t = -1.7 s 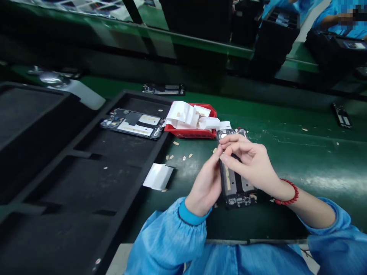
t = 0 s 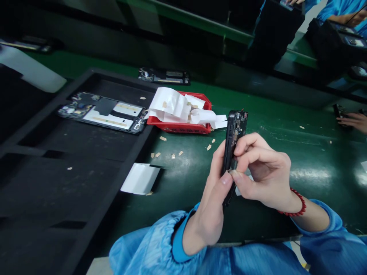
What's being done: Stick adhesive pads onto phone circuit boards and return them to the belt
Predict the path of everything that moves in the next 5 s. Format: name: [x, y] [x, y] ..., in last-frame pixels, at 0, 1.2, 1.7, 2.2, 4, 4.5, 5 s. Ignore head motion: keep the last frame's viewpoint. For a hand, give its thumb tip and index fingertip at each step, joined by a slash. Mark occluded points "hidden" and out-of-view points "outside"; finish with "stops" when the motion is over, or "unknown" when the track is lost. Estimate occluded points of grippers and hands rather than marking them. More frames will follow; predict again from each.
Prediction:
left hand: [233, 164]/[235, 137] [229, 165]/[230, 140] [219, 166]/[228, 141] [217, 170]/[222, 146] unknown
right hand: [221, 180]/[236, 181] [221, 180]/[232, 182] [231, 166]/[235, 167] [228, 172]/[224, 177] [236, 178]/[223, 181] [239, 172]/[228, 178] [235, 174]/[230, 179]

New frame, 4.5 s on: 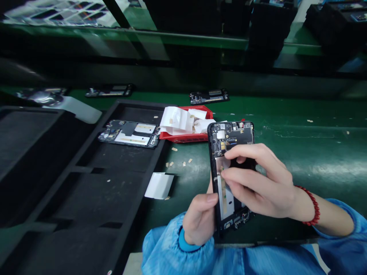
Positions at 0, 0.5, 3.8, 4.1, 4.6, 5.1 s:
black phone with exposed circuit board: [209, 97] [209, 97] [207, 155] [201, 167] [195, 182] [203, 178]
right hand: [234, 173]/[224, 179] [230, 175]/[225, 180] [211, 144]/[213, 135] [196, 152]/[201, 151] [195, 161]/[188, 165] [195, 156]/[198, 160]

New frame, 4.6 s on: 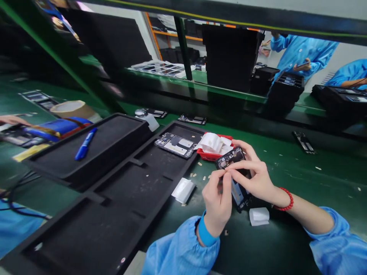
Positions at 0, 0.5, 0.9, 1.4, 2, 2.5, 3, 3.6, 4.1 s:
black phone with exposed circuit board: [236, 178] [238, 178] [248, 189] [238, 189] [235, 183] [239, 188] [241, 187] [239, 190] [237, 189]
left hand: [227, 174]/[230, 175] [225, 174]/[227, 173] [233, 173]/[234, 174] [235, 171]/[226, 162] [231, 168]/[229, 162] [226, 172]/[234, 171] [230, 178]/[231, 169] [224, 178]/[230, 170] [231, 177]/[230, 174]
right hand: [229, 171]/[224, 173] [228, 168]/[229, 171] [237, 140]/[238, 148] [215, 142]/[222, 144] [239, 148]/[247, 155] [236, 180]/[241, 185] [234, 184]/[239, 185] [238, 177]/[239, 181] [237, 176]/[238, 182]

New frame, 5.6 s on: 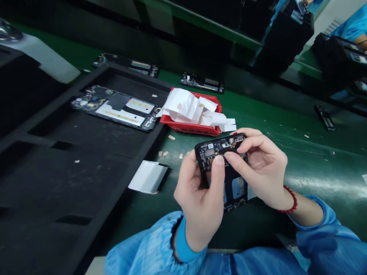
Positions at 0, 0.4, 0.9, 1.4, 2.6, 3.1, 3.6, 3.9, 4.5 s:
black phone with exposed circuit board: [225, 172] [226, 174] [284, 98] [312, 113] stops
black phone with exposed circuit board: [202, 82] [202, 82] [202, 82] [202, 62] hidden hidden [242, 185] [240, 193] [230, 181]
left hand: [217, 156]/[215, 153] [213, 149]/[217, 149] [213, 153]/[212, 134] [219, 153]/[222, 142] [216, 160]/[224, 159] [213, 160]/[227, 155] [216, 152]/[218, 156] [217, 148]/[202, 128] [214, 147]/[200, 127]
right hand: [226, 155]/[236, 157] [237, 180]/[246, 149] [280, 91]/[280, 88] [216, 73]/[217, 70] [224, 156]/[217, 152] [221, 147]/[220, 149] [212, 99]/[216, 107] [192, 95]/[197, 100] [211, 87]/[218, 100]

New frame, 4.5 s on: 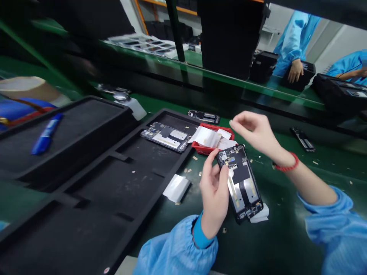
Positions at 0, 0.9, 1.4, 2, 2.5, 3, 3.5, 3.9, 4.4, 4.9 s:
black phone with exposed circuit board: [240, 183] [237, 190] [234, 189] [233, 188] [233, 190] [235, 194] [241, 173] [233, 178] [256, 198] [249, 189]
curled white adhesive backing sheet: [260, 214] [260, 214] [260, 214] [260, 214] [260, 214] [260, 214] [260, 214] [262, 213] [268, 201] [271, 203]
left hand: [229, 164]/[220, 150] [226, 178]/[218, 165] [224, 177]/[214, 165] [227, 174]/[214, 163] [227, 175]/[216, 162] [227, 171]/[218, 158] [244, 171]/[227, 143] [226, 167]/[230, 159] [258, 193]/[261, 193] [258, 192]/[262, 192]
right hand: [229, 126]/[233, 133] [238, 176]/[241, 182] [233, 178]/[236, 183] [235, 178]/[235, 183] [238, 173]/[239, 176] [235, 170]/[239, 171] [236, 154]/[240, 154] [267, 212]/[264, 206] [276, 196]/[271, 191] [278, 194]/[276, 195]

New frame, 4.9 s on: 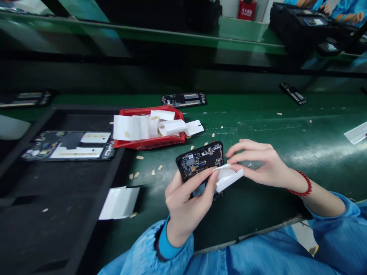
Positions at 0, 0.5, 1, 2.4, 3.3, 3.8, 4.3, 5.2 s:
black phone with exposed circuit board: [202, 171] [203, 172] [200, 171] [205, 178] [194, 172] [191, 171] [188, 167] hidden
left hand: [213, 170]/[216, 170] [212, 169]/[215, 169] [211, 171]/[216, 171] [200, 165]/[199, 158] [193, 177]/[210, 151] [185, 172]/[205, 143] [179, 177]/[202, 149] unknown
right hand: [231, 166]/[229, 168] [234, 165]/[233, 169] [235, 165]/[233, 162] [205, 182]/[209, 183] [180, 190]/[192, 183] [180, 187]/[192, 185] [188, 175]/[191, 175] [183, 184]/[182, 191]

